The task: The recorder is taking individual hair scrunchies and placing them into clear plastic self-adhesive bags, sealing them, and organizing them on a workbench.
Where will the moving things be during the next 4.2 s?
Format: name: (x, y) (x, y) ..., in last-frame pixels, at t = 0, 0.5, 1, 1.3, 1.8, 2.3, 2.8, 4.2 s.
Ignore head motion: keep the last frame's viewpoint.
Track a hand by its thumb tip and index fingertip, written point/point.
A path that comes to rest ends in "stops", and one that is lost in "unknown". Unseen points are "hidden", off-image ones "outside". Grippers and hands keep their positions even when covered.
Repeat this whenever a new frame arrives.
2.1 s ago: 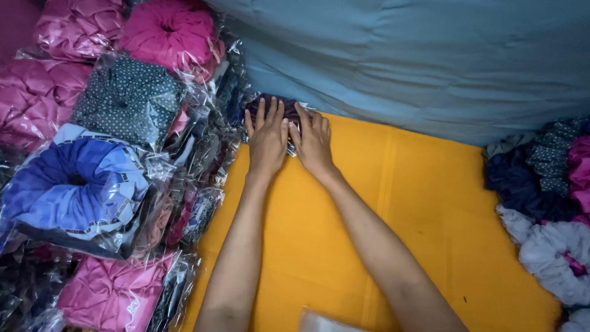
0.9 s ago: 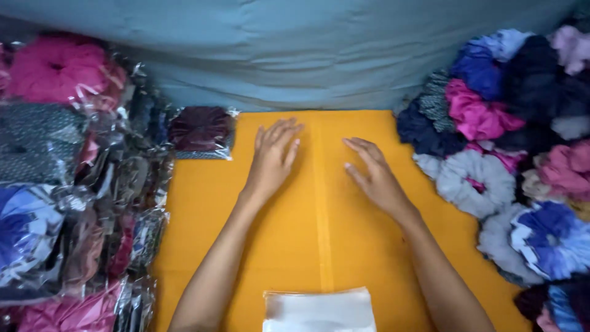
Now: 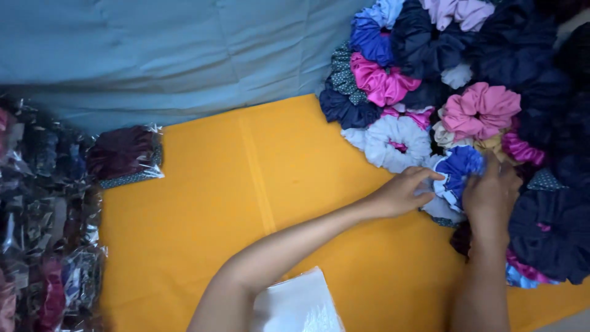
blue and white patterned scrunchie: (461, 175) (460, 176) (461, 171) (417, 160) (307, 159) (262, 175) (253, 170) (257, 164)
left hand: (432, 195)/(444, 180) (436, 188)/(443, 175) (412, 177)/(416, 161) (391, 160)/(393, 141) (304, 153)/(303, 141) (248, 177)/(241, 169) (239, 180)/(231, 179) (244, 187)/(241, 182)
right hand: (475, 176)/(490, 152) (466, 178)/(493, 165) (438, 171)/(457, 151) (405, 161)/(419, 137) (308, 157)/(311, 123) (268, 172)/(264, 140) (249, 200)/(249, 188) (271, 178)/(268, 179)

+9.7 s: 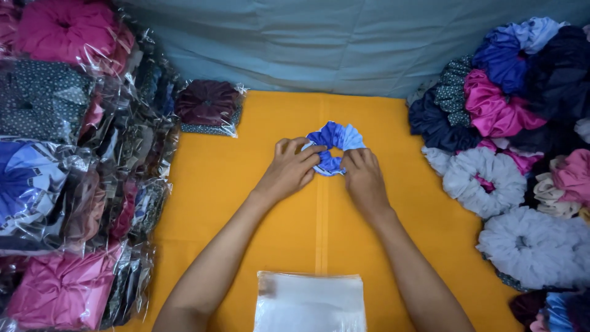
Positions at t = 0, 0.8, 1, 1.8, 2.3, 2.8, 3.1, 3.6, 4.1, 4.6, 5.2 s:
blue and white patterned scrunchie: (335, 148) (334, 148) (336, 147) (333, 147) (333, 149) (330, 162) (330, 163) (328, 163) (332, 164) (342, 168) (387, 164)
clear self-adhesive plastic bag: hidden hidden hidden hidden hidden hidden hidden (308, 302) (307, 256) (298, 218) (316, 183)
left hand: (312, 169)/(315, 165) (314, 173)/(322, 167) (310, 175)/(321, 164) (315, 167)/(315, 163) (311, 170)/(316, 163) (321, 167)/(323, 156) (317, 177)/(319, 155) (314, 278)/(320, 267) (314, 225)/(318, 226) (311, 174)/(313, 173) (325, 148)/(326, 148)
right hand: (349, 170)/(343, 170) (342, 176)/(335, 172) (335, 176)/(329, 169) (340, 167)/(338, 168) (337, 173)/(331, 170) (347, 167)/(333, 161) (329, 174)/(322, 150) (326, 173)/(322, 149) (338, 167)/(334, 151) (346, 167)/(332, 155) (394, 162)/(392, 144)

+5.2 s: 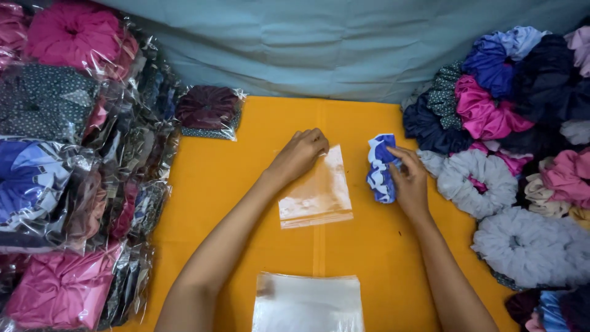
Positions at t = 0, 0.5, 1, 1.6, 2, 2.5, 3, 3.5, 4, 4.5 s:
blue and white patterned scrunchie: (383, 168) (363, 193) (352, 202) (335, 208) (324, 216) (326, 204) (330, 190) (334, 180) (330, 176) (328, 170)
clear self-adhesive plastic bag: (313, 187) (312, 182) (311, 171) (314, 163) (315, 164) (314, 160) (316, 157) (323, 159) stops
left hand: (321, 152)/(323, 152) (317, 209)/(315, 195) (315, 198)/(313, 185) (313, 187)/(310, 186) (316, 183)/(312, 183) (316, 185)/(315, 181) (317, 189)/(322, 182) (314, 186)/(297, 160) (317, 185)/(305, 169) (314, 183)/(312, 168)
right hand: (389, 166)/(387, 148) (360, 192)/(359, 175) (348, 204)/(348, 186) (339, 204)/(331, 188) (329, 212)/(323, 203) (329, 197)/(329, 188) (331, 184)/(343, 154) (344, 178)/(351, 149) (343, 179)/(354, 162) (327, 193)/(321, 176)

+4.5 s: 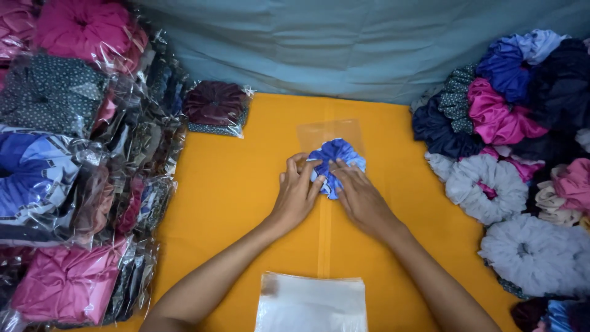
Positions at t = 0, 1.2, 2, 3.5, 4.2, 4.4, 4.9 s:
blue and white patterned scrunchie: (336, 166) (334, 158) (331, 147) (340, 145) stops
left hand: (322, 179)/(321, 163) (327, 215)/(328, 196) (334, 217)/(329, 197) (346, 163)/(362, 152) (344, 168)/(360, 153) stops
right hand: (335, 190)/(329, 172) (323, 176)/(316, 150) (318, 161)/(312, 136) (345, 197)/(340, 198) (369, 167)/(365, 161) (371, 179)/(361, 172) (367, 175)/(366, 172)

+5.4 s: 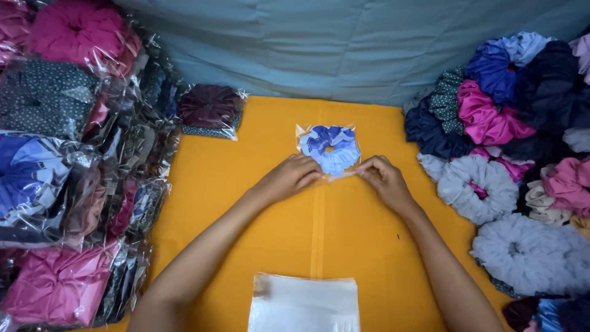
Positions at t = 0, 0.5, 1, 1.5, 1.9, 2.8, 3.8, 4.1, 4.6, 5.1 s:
blue and white patterned scrunchie: (330, 150) (330, 149) (330, 150) (331, 149) (335, 146) (333, 172) (327, 172) stops
clear self-adhesive plastic bag: (329, 152) (330, 149) (329, 150) (331, 149) (335, 146) (331, 172) stops
left hand: (323, 179)/(320, 176) (309, 172)/(308, 171) (304, 166)/(296, 153) (310, 177)/(310, 160) (314, 158)/(309, 151) (326, 166)/(323, 141) (328, 172)/(322, 147) (328, 173)/(323, 148) unknown
right hand: (359, 173)/(358, 169) (357, 167)/(356, 164) (362, 167)/(364, 161) (353, 183)/(354, 157) (362, 159)/(361, 150) (351, 155)/(355, 141) (333, 176)/(332, 150) stops

